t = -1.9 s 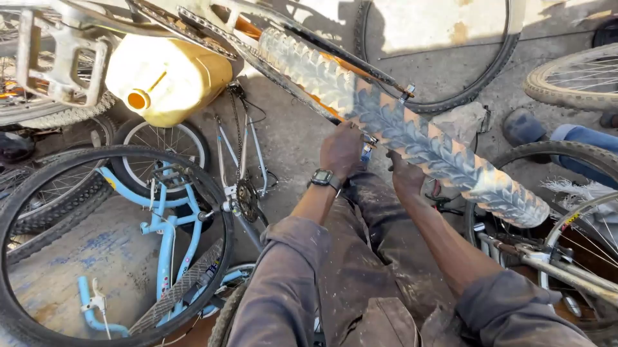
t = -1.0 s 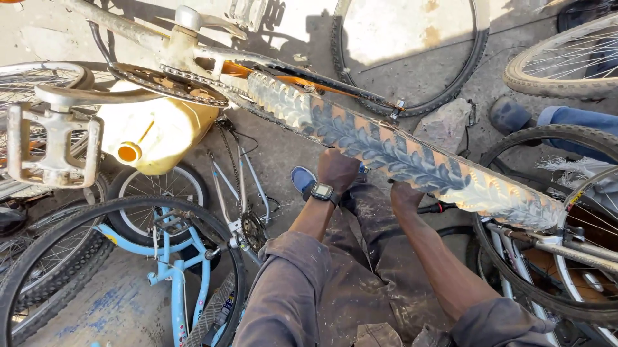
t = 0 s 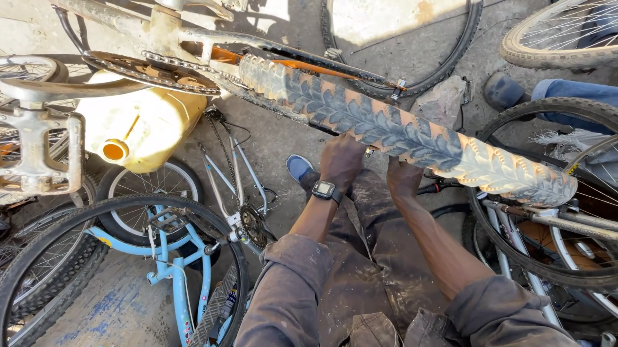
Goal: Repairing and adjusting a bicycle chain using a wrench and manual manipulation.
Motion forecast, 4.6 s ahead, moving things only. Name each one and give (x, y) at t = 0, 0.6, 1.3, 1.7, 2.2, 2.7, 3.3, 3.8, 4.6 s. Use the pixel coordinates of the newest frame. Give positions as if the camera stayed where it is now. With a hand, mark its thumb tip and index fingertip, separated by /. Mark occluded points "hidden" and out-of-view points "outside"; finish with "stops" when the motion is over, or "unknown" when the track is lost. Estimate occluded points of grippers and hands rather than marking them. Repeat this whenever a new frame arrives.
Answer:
bicycle chain: (263, 104) (263, 100) (263, 100) (316, 110) (246, 138) (246, 138) (244, 109) (280, 102) (187, 75)
metal crankset with pedals: (154, 72) (154, 72) (154, 72) (154, 72) (154, 72) (154, 72) (154, 72) (154, 72) (128, 53)
left hand: (357, 148)/(356, 151) (362, 146)/(363, 141) (340, 161)/(345, 151) (367, 200)/(366, 201) (316, 192)/(318, 188) (322, 172)/(322, 169) (221, 181)/(224, 175) outside (127, 67)/(142, 46)
right hand: (397, 153)/(391, 173) (394, 148)/(397, 169) (391, 147)/(381, 140) (378, 144)/(371, 140) (413, 253)/(410, 267) (315, 233)/(305, 232) (239, 137)/(254, 89) (282, 107)/(295, 112) (128, 55)/(107, 36)

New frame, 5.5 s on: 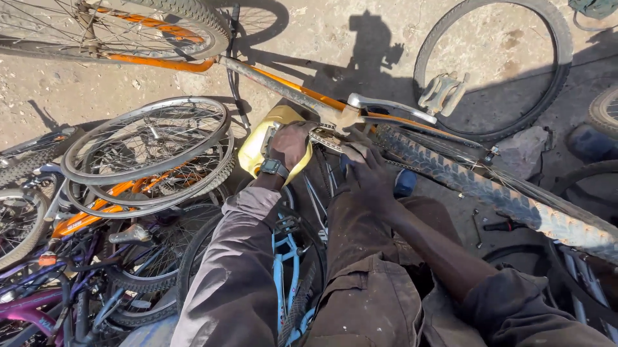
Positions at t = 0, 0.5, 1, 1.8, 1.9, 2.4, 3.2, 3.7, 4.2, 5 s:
knobby rear bicycle wheel: (492, 191) (492, 191) (492, 191) (492, 191) (492, 191) (545, 227) (476, 195) (507, 203) stops
bicycle chain: (367, 157) (371, 156) (376, 160) (398, 168) (404, 170) (429, 195) stops
metal crankset with pedals: (333, 137) (337, 142) (338, 135) (342, 143) (342, 144) (353, 159) stops
left hand: (309, 142)/(314, 132) (324, 137)/(325, 125) (309, 132)/(306, 135) (330, 143)/(320, 133) (331, 144)/(318, 133) (383, 203)/(376, 195) (446, 235)/(440, 232) (455, 215)/(439, 207) (462, 204)/(457, 201) (453, 199)/(455, 196)
right hand: (347, 163)/(350, 161) (357, 161)/(348, 148) (317, 160)/(311, 137) (470, 225)/(466, 218) (480, 234)/(477, 226) (604, 294)/outside (557, 254)/(556, 224) (574, 171)/(558, 167) (490, 153)/(485, 150) (496, 156)/(490, 149)

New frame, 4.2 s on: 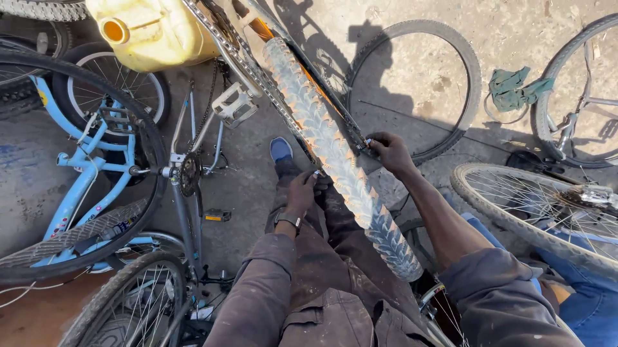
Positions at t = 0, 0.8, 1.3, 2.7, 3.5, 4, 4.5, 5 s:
right hand: (370, 138)/(368, 134) (372, 141)/(372, 134) (373, 142)/(372, 137) (367, 131)/(377, 155) (382, 136)/(376, 136) (368, 139)/(364, 132) (370, 132)/(375, 153) (372, 129)/(371, 147)

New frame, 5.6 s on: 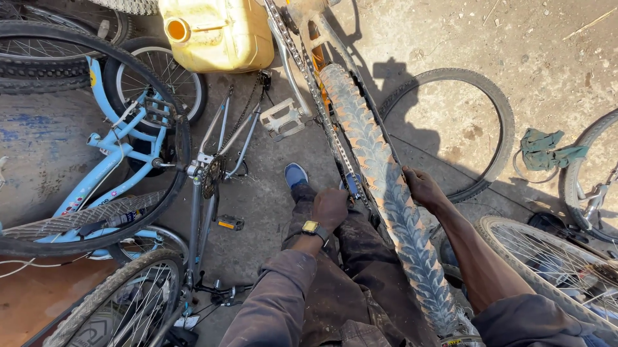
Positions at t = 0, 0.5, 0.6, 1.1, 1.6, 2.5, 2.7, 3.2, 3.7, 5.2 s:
left hand: (345, 200)/(341, 195) (344, 198)/(348, 195) (344, 214)/(342, 199) (347, 194)/(348, 193) (351, 199)/(349, 197) (349, 202)/(345, 205) stops
right hand: (406, 167)/(398, 177) (406, 165)/(402, 185) (405, 163)/(402, 185) (408, 168)/(403, 169) (404, 168)/(404, 167) (410, 172)/(407, 172) (408, 171)/(409, 166) (409, 169)/(404, 186) (406, 166)/(410, 185) (421, 181)/(417, 167)

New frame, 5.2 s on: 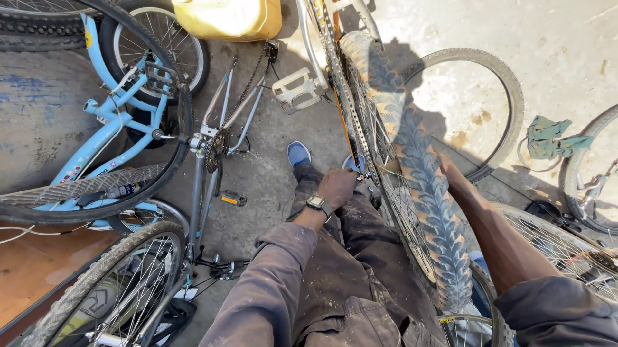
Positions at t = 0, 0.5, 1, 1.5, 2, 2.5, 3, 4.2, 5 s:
knobby rear bicycle wheel: (406, 169) (416, 180) (424, 185) stops
right hand: (435, 163)/(433, 148) (427, 236)/(443, 195) (469, 312)/(476, 297) (531, 296)/(541, 271) (531, 254)/(500, 227) (528, 244)/(492, 217) (522, 246)/(488, 221) (526, 246)/(494, 220) (521, 241)/(493, 216)

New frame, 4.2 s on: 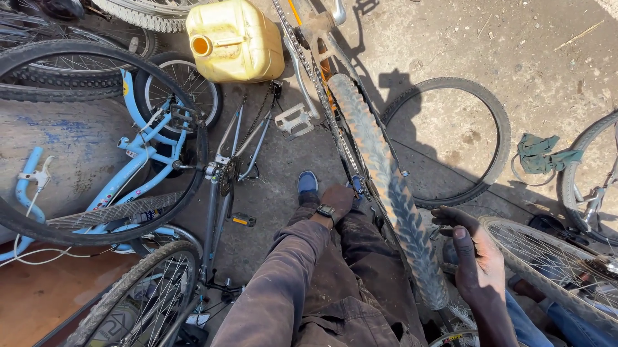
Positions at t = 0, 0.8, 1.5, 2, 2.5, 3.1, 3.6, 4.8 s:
left hand: (347, 198)/(346, 201) (349, 196)/(347, 201) (352, 197)/(348, 199) (352, 208)/(342, 213) (343, 223)/(336, 214) (366, 328)/(360, 301) outside outside
right hand: (460, 228)/(442, 213) (457, 225)/(441, 210) (437, 312)/(444, 284) outside/(528, 328) outside/(498, 337) outside outside outside

